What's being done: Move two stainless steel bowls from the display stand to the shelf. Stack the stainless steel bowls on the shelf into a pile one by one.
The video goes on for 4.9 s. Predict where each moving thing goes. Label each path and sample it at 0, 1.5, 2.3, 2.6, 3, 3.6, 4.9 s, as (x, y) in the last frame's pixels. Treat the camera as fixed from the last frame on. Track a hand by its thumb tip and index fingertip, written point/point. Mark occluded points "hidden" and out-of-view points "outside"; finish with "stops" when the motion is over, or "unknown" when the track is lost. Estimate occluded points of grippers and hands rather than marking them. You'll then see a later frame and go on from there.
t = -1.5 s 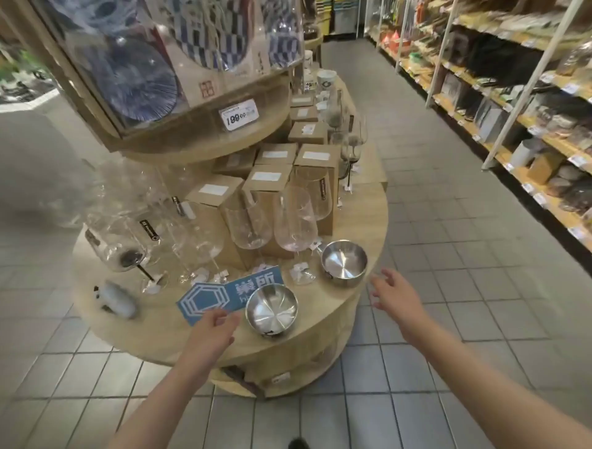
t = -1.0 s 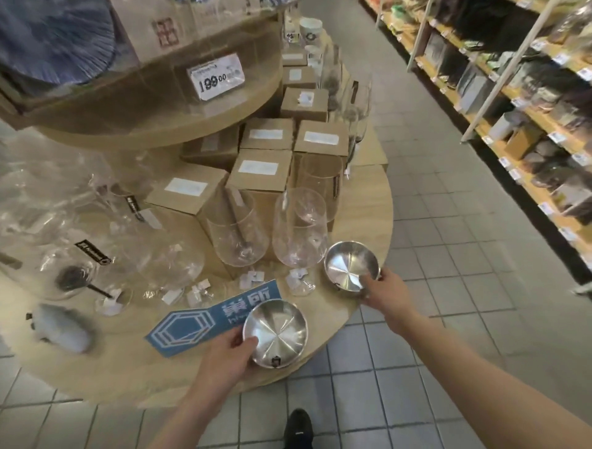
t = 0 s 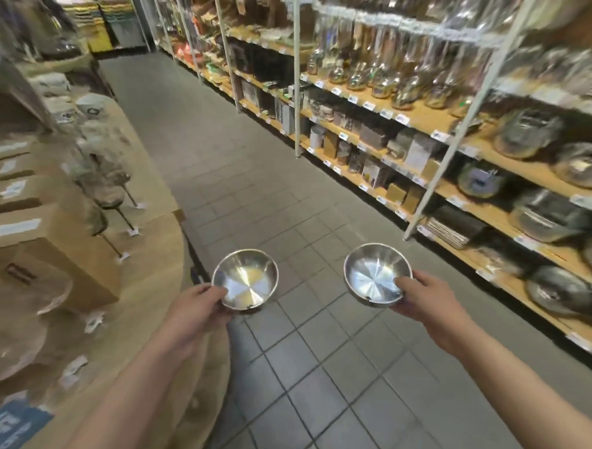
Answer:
small brushed steel bowl: (245, 280) (325, 94) (364, 63) (392, 59) (419, 72) (428, 81) (425, 70)
small brushed steel bowl: (377, 274) (378, 125) (406, 98) (429, 102) (444, 114) (444, 123) (441, 127)
left hand: (225, 292)/(232, 294) (313, 114)/(316, 114) (355, 82)/(355, 81) (384, 80)/(385, 81) (407, 93)/(408, 96) (414, 107)/(417, 106) (411, 107)/(413, 104)
right hand: (396, 284)/(386, 277) (385, 124)/(386, 124) (409, 95)/(409, 96) (431, 99)/(430, 100) (446, 109)/(447, 111) (448, 116)/(448, 120) (441, 118)/(447, 122)

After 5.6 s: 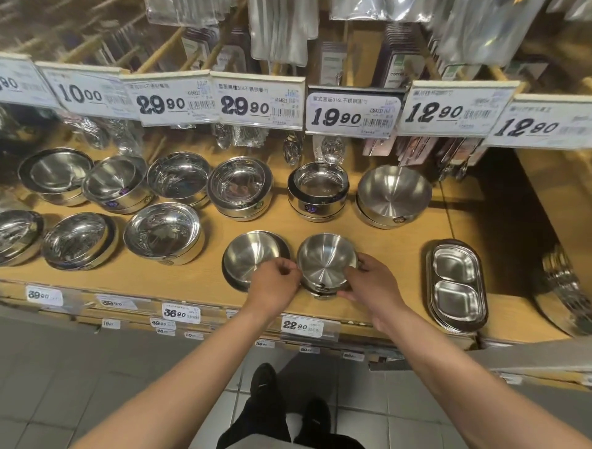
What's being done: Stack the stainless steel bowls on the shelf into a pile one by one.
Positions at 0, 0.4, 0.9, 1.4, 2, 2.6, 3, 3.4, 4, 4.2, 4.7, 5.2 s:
small brushed steel bowl: (323, 288) (330, 284) (370, 288) (380, 287) hidden hidden hidden hidden hidden hidden hidden (363, 287)
small brushed steel bowl: (327, 260) (327, 262) (368, 266) (378, 266) (370, 270) stops
small brushed steel bowl: (253, 257) (253, 257) (253, 257) (253, 257) (253, 257) (253, 259) (249, 262) (240, 251) (134, 207) (115, 189) (158, 195) (166, 202)
left hand: (295, 268)/(302, 270) (301, 270)/(308, 262) (343, 271)/(342, 269) (347, 263)/(358, 267) (232, 260)/(241, 261) (157, 280)/(164, 281) (127, 293)/(137, 290) (122, 297)/(133, 294) (40, 251)/(46, 245) (43, 204)/(45, 205) (93, 181)/(97, 179) (97, 183)/(95, 175)
right hand: (339, 263)/(345, 253) (340, 268)/(339, 257) (384, 276)/(382, 261) (395, 270)/(388, 273) (322, 248)/(316, 236) (272, 249)/(274, 247) (270, 252)/(272, 244) (262, 253)/(255, 239) (156, 219)/(155, 207) (140, 204)/(140, 197) (174, 213)/(183, 204) (180, 222)/(189, 214)

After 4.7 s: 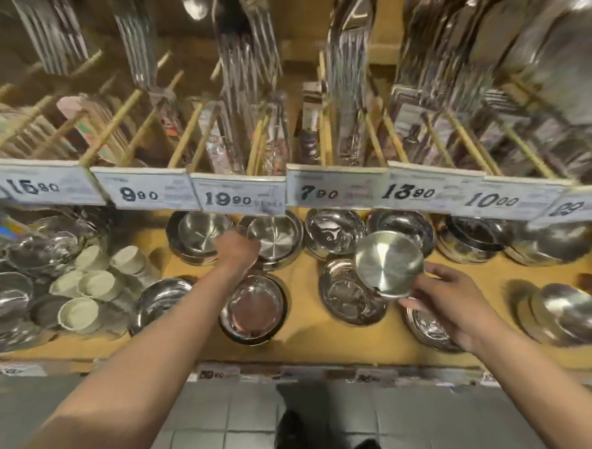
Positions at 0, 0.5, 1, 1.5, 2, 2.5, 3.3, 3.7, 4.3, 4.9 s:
small brushed steel bowl: (388, 264) (393, 270) (453, 284) outside outside (591, 305) (578, 320) stops
small brushed steel bowl: (272, 235) (275, 233) (303, 241) (567, 333) outside (582, 276) outside outside outside outside
left hand: (255, 241)/(255, 238) (256, 242)/(257, 234) (277, 240)/(280, 237) (547, 303)/(558, 314) (571, 260)/outside (560, 264)/(546, 246) (578, 278)/(575, 279) (583, 295)/(578, 299) (572, 284)/(568, 297) (577, 284)/(571, 296)
right hand: (403, 281)/(403, 269) (409, 289)/(408, 278) (475, 306)/(470, 297) outside outside outside outside outside outside outside

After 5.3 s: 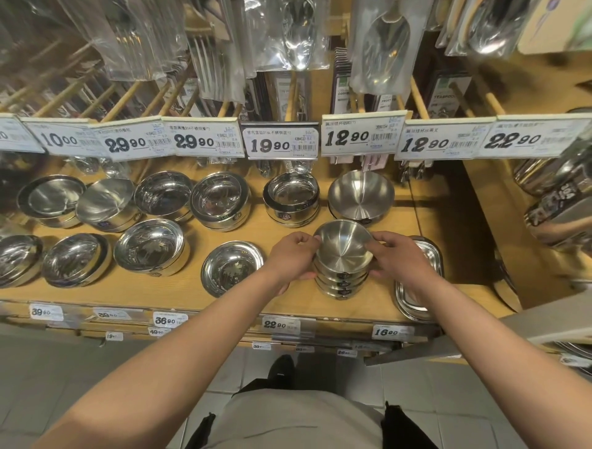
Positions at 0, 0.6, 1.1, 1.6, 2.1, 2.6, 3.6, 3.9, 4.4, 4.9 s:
left hand: (318, 234)/(318, 245) (318, 232)/(329, 247) (317, 230)/(327, 242) (317, 228)/(327, 242) (317, 228)/(321, 241) (317, 230)/(320, 242) (313, 241)/(318, 251) (312, 239)/(316, 251) (313, 236)/(316, 248) (225, 239)/(233, 239)
right hand: (364, 240)/(360, 236) (363, 238)/(358, 248) (364, 239)/(359, 246) (364, 242)/(362, 251) (363, 242)/(362, 245) (363, 241)/(360, 248) (365, 238)/(359, 233) (366, 239)/(361, 231) (366, 238)/(363, 237) (368, 225)/(359, 229)

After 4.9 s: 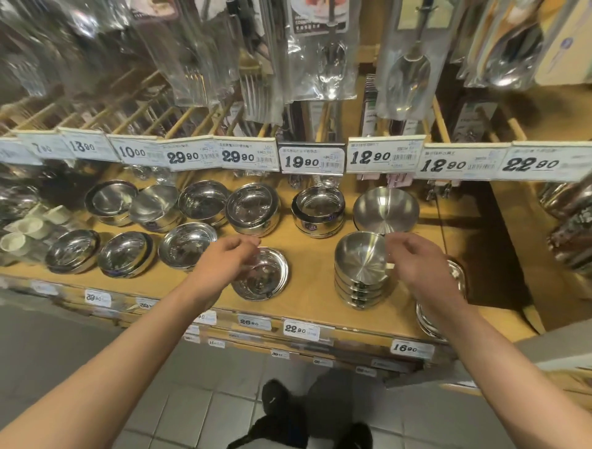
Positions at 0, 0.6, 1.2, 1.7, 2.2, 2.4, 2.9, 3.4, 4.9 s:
small brushed steel bowl: (113, 199) (113, 199) (113, 199) (113, 199) (113, 199) (111, 205) (105, 199) (108, 199) (286, 253)
left hand: (255, 242)/(262, 243) (47, 259)/(62, 256) (41, 240)/(49, 239) (71, 206)/(76, 216) (95, 191)/(101, 192) (102, 192)/(102, 191) (93, 183)/(98, 184) (87, 188)/(94, 197) (268, 230)/(274, 236)
right hand: (388, 237)/(378, 241) (242, 243)/(238, 248) (165, 223)/(162, 226) (166, 211)/(160, 218) (162, 211)/(155, 212) (164, 221)/(158, 225) (152, 224)/(147, 226) (147, 234)/(144, 242) (299, 253)/(294, 248)

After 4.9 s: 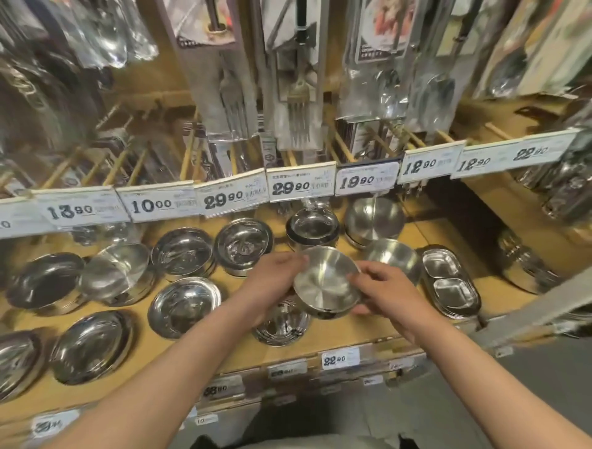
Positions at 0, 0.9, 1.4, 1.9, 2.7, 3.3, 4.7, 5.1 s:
small brushed steel bowl: (327, 280) (400, 251) (396, 253) (394, 253) (400, 253) stops
wide polished steel bowl: (185, 306) (185, 306) (185, 306) (185, 306) (185, 306) (185, 306) (258, 310) (258, 313)
left hand: (307, 260)/(314, 265) (378, 248)/(373, 252) (375, 253)/(371, 257) (374, 253)/(369, 258) (226, 294)/(230, 301) (151, 329)/(150, 329) (225, 329)/(223, 318) (223, 327)/(233, 325)
right hand: (347, 275)/(340, 271) (427, 240)/(419, 244) (419, 238)/(409, 245) (419, 237)/(409, 239) (313, 291)/(308, 284) (278, 323)/(284, 314) (282, 307)/(276, 303) (280, 307)/(281, 301)

